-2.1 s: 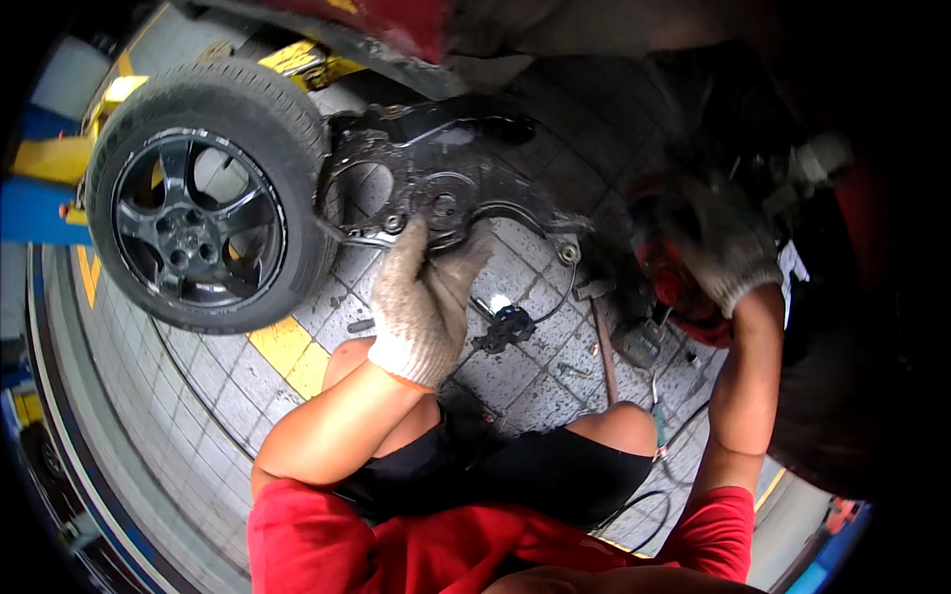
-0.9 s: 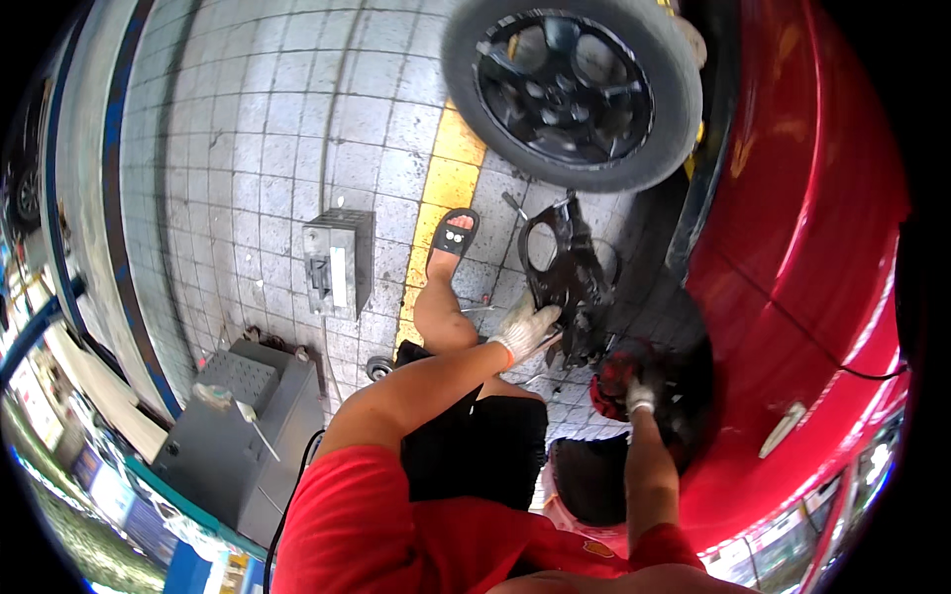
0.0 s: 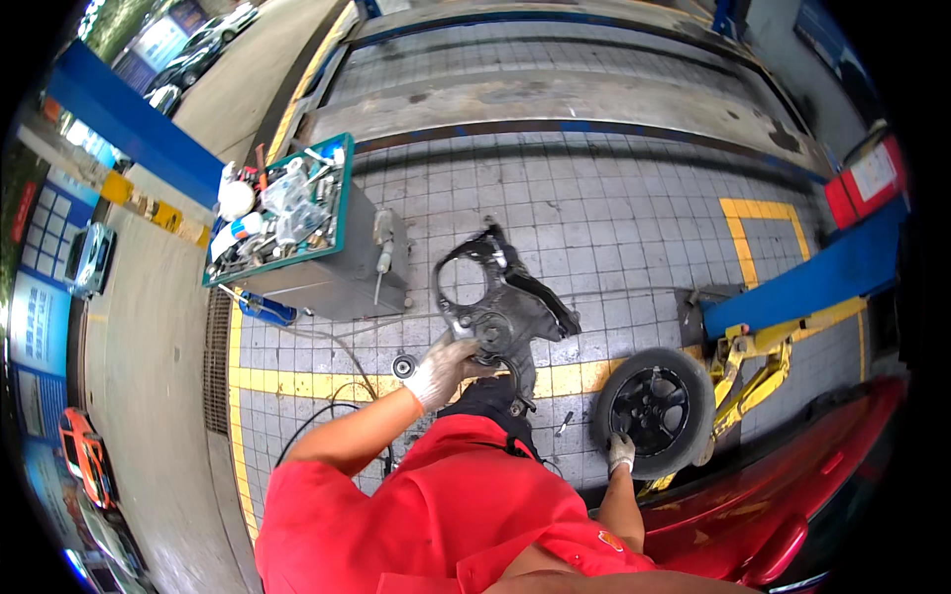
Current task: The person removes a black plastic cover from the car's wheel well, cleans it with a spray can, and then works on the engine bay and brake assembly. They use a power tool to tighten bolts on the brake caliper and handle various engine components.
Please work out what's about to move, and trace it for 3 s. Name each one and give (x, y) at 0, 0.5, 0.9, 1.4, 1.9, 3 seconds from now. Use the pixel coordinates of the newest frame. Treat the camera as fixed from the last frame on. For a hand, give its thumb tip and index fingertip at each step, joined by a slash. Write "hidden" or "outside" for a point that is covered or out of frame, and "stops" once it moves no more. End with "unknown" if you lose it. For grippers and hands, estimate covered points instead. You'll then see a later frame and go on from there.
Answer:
black plastic timing cover: (502, 304) (383, 266) (369, 238) (360, 199) (382, 140) (268, 204)
left hand: (476, 346)/(485, 336) (385, 303)/(396, 295) (390, 297)/(386, 281) (385, 234)/(374, 229) (394, 155)/(392, 161) (281, 210)/(284, 209)
right hand: (613, 434)/(614, 433) (571, 336)/(573, 340) (429, 261)/(433, 267) (419, 197)/(411, 209) (441, 129)/(438, 140) (310, 150)/(314, 156)

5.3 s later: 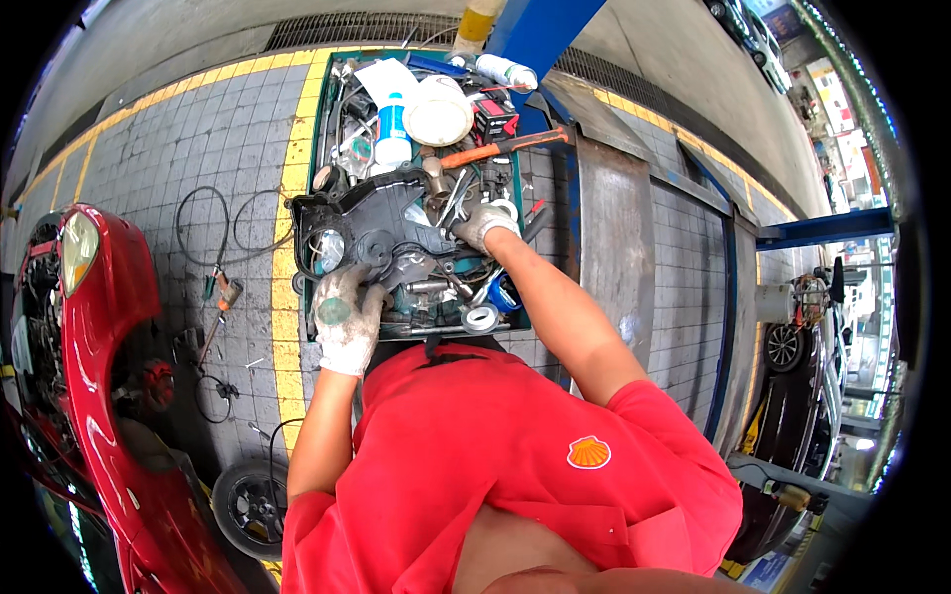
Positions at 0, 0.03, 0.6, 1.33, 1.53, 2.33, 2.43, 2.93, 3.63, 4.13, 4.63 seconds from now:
black-handled scissors: (459, 205) (460, 205) (529, 230) (455, 303) (448, 307) (422, 307) (425, 306) (486, 233) (413, 304) (412, 304) (423, 301)
left hand: (376, 289)/(365, 271) (376, 289)/(366, 270) (414, 301)/(418, 278) (447, 305)/(455, 289) (427, 307)/(434, 288) (408, 314)/(409, 289) (403, 309)/(402, 284) (383, 281)/(370, 258) (378, 286)/(374, 276) stops
right hand: (455, 231)/(467, 218) (456, 231)/(468, 218) (538, 233)/(539, 224) (482, 315)/(473, 293) (459, 325)/(445, 296) (429, 325)/(412, 290) (426, 321)/(411, 284) (469, 248)/(466, 213) (416, 317)/(410, 301) (417, 320)/(412, 302) (425, 318)/(418, 296)

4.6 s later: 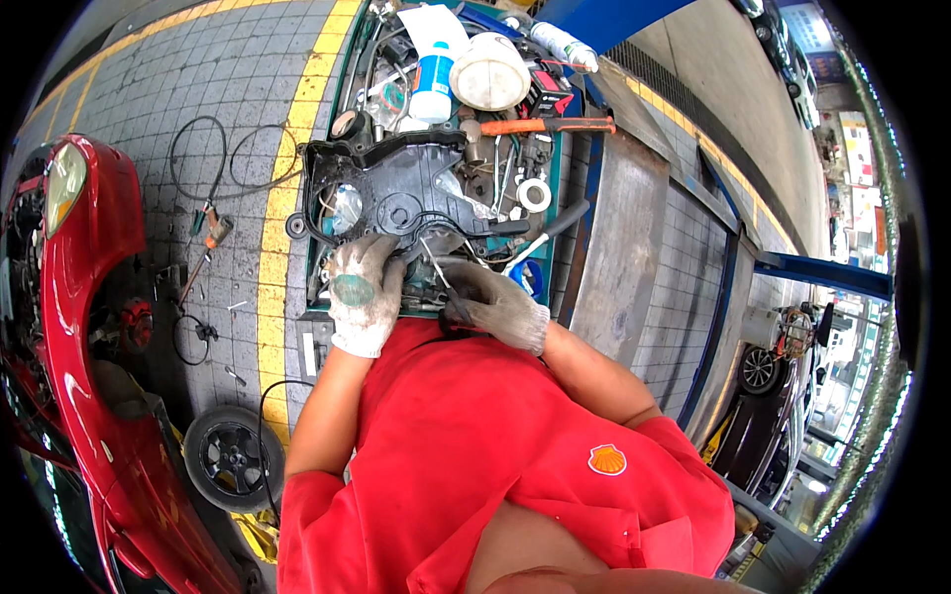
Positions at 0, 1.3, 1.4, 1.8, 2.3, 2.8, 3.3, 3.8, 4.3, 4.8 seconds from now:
black-handled scissors: (446, 282) (428, 283) (427, 283) (429, 281) (453, 274) (436, 283) (446, 262) (422, 266) (417, 255) (468, 256)
right hand: (448, 303)/(439, 274) (435, 307)/(439, 278) (432, 306)/(436, 276) (435, 306)/(439, 280) (458, 300)/(458, 266) (444, 305)/(443, 273) (442, 283)/(444, 252) (435, 291)/(418, 249) (436, 282)/(420, 242) (468, 279)/(463, 233)

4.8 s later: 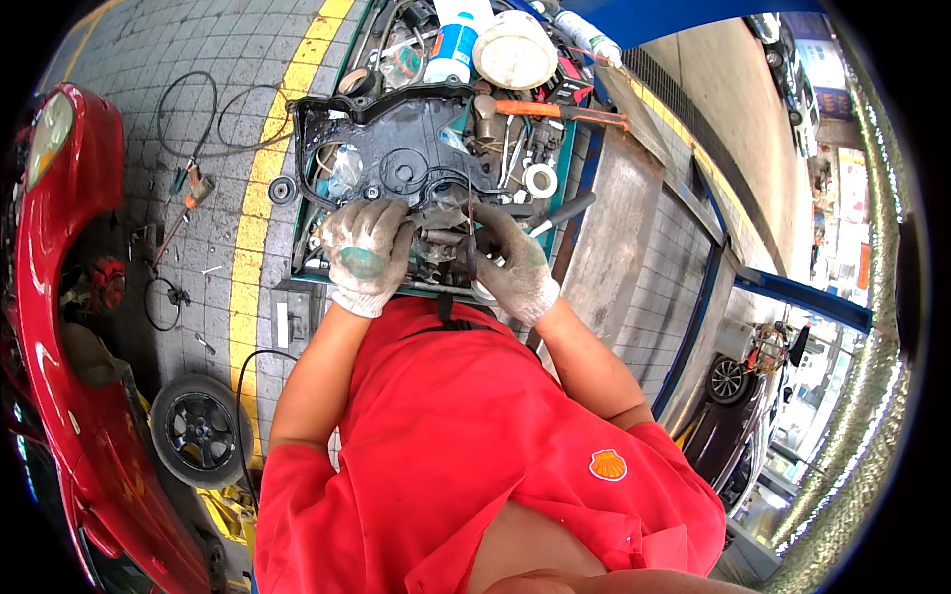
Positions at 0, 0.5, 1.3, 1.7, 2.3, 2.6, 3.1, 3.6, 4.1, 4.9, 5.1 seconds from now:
black-handled scissors: (473, 235) (445, 240) (446, 224) (442, 226) (444, 221) (444, 222) (441, 228) (445, 230) (449, 227) (504, 189) (531, 199)
left hand: (405, 223)/(405, 207) (395, 226)/(396, 209) (372, 205)/(384, 211) (351, 199)/(362, 206) (387, 200)/(405, 206) (393, 199)/(407, 203) (396, 198)/(404, 204) (395, 198)/(404, 207) (390, 196)/(409, 206) (385, 208)/(408, 215) (387, 227)/(389, 219)
right hand: (471, 259)/(470, 210) (449, 274)/(452, 239) (452, 257)/(453, 216) (450, 257)/(453, 216) (450, 250)/(452, 212) (452, 250)/(453, 210) (452, 265)/(452, 221) (451, 256)/(449, 223) (464, 250)/(458, 208) (510, 219)/(511, 183) (531, 223)/(537, 185)

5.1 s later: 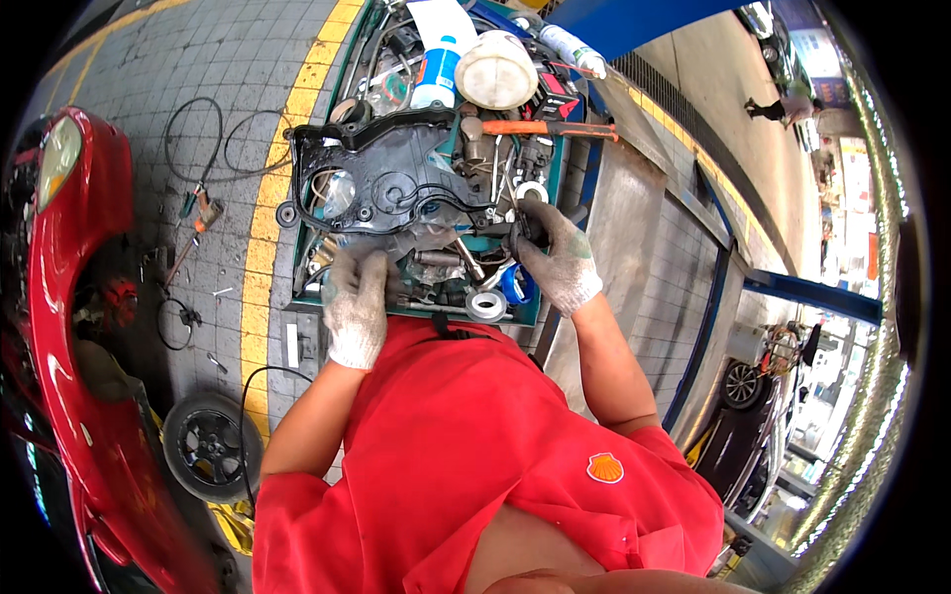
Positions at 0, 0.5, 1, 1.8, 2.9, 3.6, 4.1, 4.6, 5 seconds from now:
black-handled scissors: (516, 217) (490, 202) (475, 214) (463, 217) (488, 182) (459, 179) stops
left hand: (378, 251)/(380, 242) (405, 192)/(404, 181) (408, 203)/(412, 194) (415, 205)/(419, 191) (427, 211)/(429, 197) (390, 229)/(391, 210) (420, 224)/(435, 226) stops
right hand: (517, 240)/(522, 202) (495, 228)/(499, 188) (483, 239)/(483, 191) (472, 243)/(468, 198) (487, 208)/(496, 177) (461, 207)/(472, 172) stops

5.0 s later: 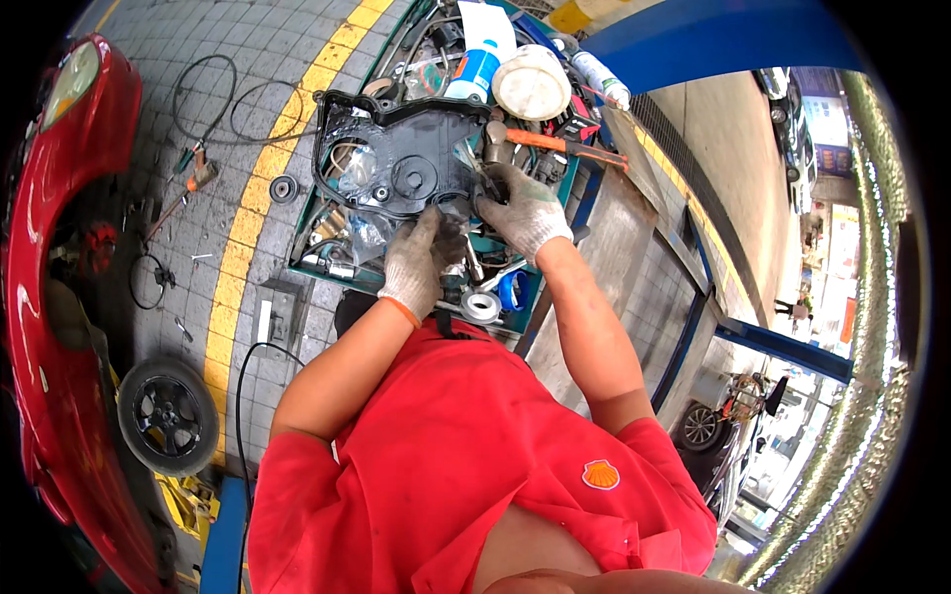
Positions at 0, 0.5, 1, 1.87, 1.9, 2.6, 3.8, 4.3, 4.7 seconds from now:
black plastic timing cover: (406, 156) (409, 156) (394, 148) (257, 264) (254, 266) (255, 286) (472, 204) (470, 224) (412, 224)
black-handled scissors: (481, 175) (570, 212) (568, 238) (482, 191) (480, 192) hidden hidden hidden hidden
left hand: (433, 213)/(445, 221) (370, 222)/(398, 221) (352, 190)/(373, 189) (263, 353)/(268, 323) (261, 356)/(265, 325) (257, 360)/(266, 338) (433, 282)/(435, 253) (372, 306)/(393, 261) (360, 308)/(365, 279)
right hand: (481, 201)/(494, 172) (560, 219)/(568, 199) (566, 245)/(570, 222) (502, 215)/(481, 182) (501, 216)/(482, 183) (493, 204)/(488, 179) (543, 222)/(515, 203) (543, 223)/(518, 199) (531, 246)/(514, 229)

